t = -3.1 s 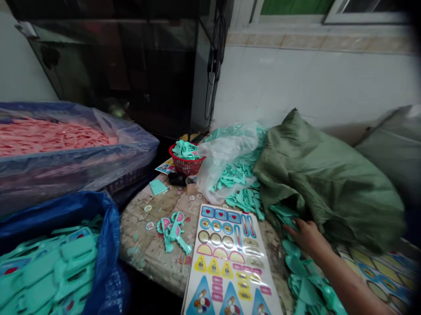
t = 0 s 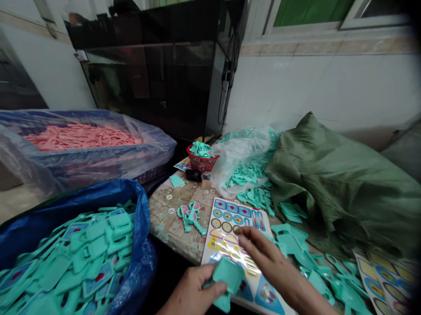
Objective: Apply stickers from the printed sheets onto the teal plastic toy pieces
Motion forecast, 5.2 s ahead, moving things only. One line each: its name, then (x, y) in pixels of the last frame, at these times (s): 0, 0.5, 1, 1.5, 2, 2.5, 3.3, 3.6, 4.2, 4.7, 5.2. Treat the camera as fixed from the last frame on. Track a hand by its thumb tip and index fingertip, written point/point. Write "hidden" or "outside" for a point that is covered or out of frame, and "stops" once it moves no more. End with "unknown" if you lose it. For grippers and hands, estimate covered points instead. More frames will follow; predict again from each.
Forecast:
teal toy monitor piece: (227, 280) (212, 231) (215, 232) (216, 234) (216, 234) (216, 246) (215, 252) (215, 253) (218, 263) (184, 237) (170, 218)
blue heart sticker: (220, 204) (220, 204) (220, 204) (219, 204) (237, 193) (218, 237) (214, 239) (215, 242) (219, 250) (184, 229) (170, 214)
left hand: (228, 282)/(233, 283) (210, 226)/(214, 224) (212, 226)/(216, 224) (215, 228)/(219, 227) (215, 229)/(218, 227) (204, 230)/(216, 230) (205, 236)/(214, 235) (205, 238)/(212, 235) (215, 253)/(218, 256) (183, 228)/(186, 226) (166, 212)/(160, 204)
right hand: (238, 239)/(233, 238) (230, 204)/(230, 205) (230, 207)/(230, 210) (224, 205)/(229, 210) (242, 195)/(247, 205) (227, 236)/(234, 245) (223, 240)/(232, 248) (223, 243)/(231, 249) (223, 253)/(229, 253) (269, 249)/(269, 238) (274, 242)/(274, 240)

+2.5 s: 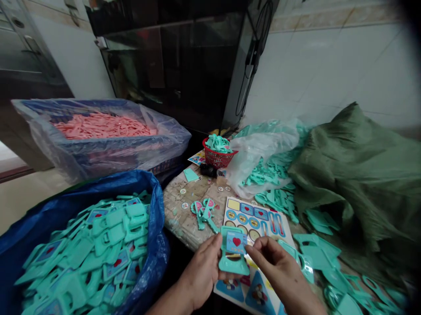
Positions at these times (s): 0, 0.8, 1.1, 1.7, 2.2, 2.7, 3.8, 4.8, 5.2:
teal toy monitor piece: (234, 252) (233, 258) (232, 259) (235, 270) (199, 236) (184, 214) stops
teal toy monitor piece: (293, 256) (293, 256) (293, 256) (293, 256) (289, 255) (296, 260) (231, 236) stops
blue heart sticker: (236, 242) (233, 245) (233, 247) (237, 256) (199, 228) (184, 210) stops
blue heart sticker: (247, 208) (247, 208) (247, 208) (247, 208) (247, 208) (247, 208) (247, 208) (250, 207) (275, 196)
left hand: (222, 233)/(235, 234) (223, 241)/(233, 240) (223, 243)/(230, 239) (234, 261)/(236, 263) (199, 228)/(202, 225) (181, 208)/(175, 198) (232, 231)/(233, 228) (234, 232)/(234, 229) (234, 234)/(235, 231)
right hand: (249, 244)/(254, 254) (245, 250)/(253, 259) (243, 251)/(251, 258) (243, 261)/(248, 261) (294, 261)/(292, 247) (297, 253)/(297, 250) (258, 212)/(258, 215) (255, 210)/(262, 217) (280, 200)/(284, 213)

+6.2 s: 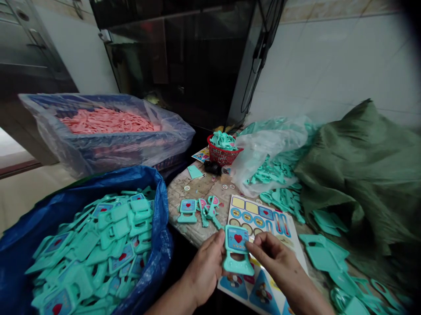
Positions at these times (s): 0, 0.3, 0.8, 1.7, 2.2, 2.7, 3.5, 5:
teal toy monitor piece: (237, 249) (237, 249) (235, 251) (188, 204) stops
teal toy monitor piece: (321, 255) (321, 255) (321, 255) (320, 250) (282, 243) (241, 245) (244, 242) (250, 236)
blue heart sticker: (237, 239) (237, 239) (235, 240) (188, 199) stops
blue heart sticker: (266, 213) (266, 213) (266, 213) (266, 213) (266, 213) (266, 213) (267, 210) (264, 231)
left hand: (223, 229)/(239, 233) (222, 231)/(237, 234) (235, 241)/(241, 235) (187, 201)/(186, 197) (228, 228)/(216, 200) (243, 237)/(246, 242) (247, 234)/(246, 237) (243, 219)/(254, 220)
right hand: (248, 240)/(255, 249) (247, 240)/(253, 249) (243, 247)/(253, 255) (326, 257)/(340, 265) (293, 243)/(292, 241) (280, 214)/(276, 218) (274, 213)/(280, 222) (274, 235)/(278, 247)

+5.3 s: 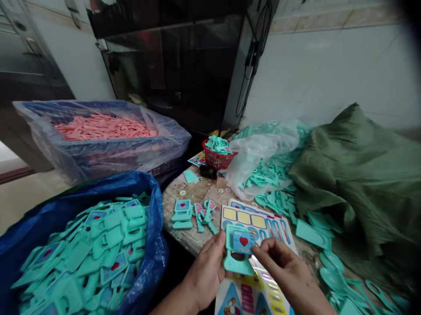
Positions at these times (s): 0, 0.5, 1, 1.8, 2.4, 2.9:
teal toy monitor piece: (237, 250) (234, 254) (233, 257) (228, 262) (228, 268) (181, 202)
blue heart sticker: (244, 242) (235, 242) (234, 243) (231, 253) (230, 260) (181, 198)
left hand: (224, 231)/(240, 231) (219, 236)/(234, 236) (219, 237)/(233, 235) (229, 254)/(236, 255) (230, 261)/(234, 252) (181, 198)/(180, 195)
right hand: (255, 246)/(260, 256) (246, 246)/(253, 256) (245, 248)/(252, 256) (235, 265)/(247, 269) (236, 263)/(246, 271) (317, 247)/(309, 239)

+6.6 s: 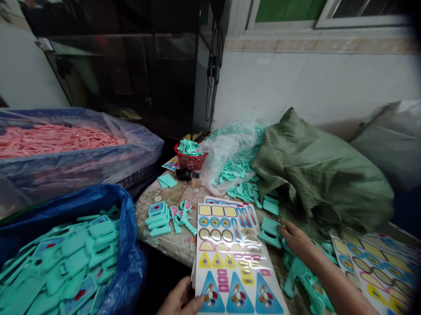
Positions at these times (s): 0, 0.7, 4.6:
left hand: (204, 295)/(208, 283) (205, 273)/(203, 288) unknown
right hand: (278, 225)/(276, 226) (248, 300)/(241, 264) (235, 191)/(237, 200)

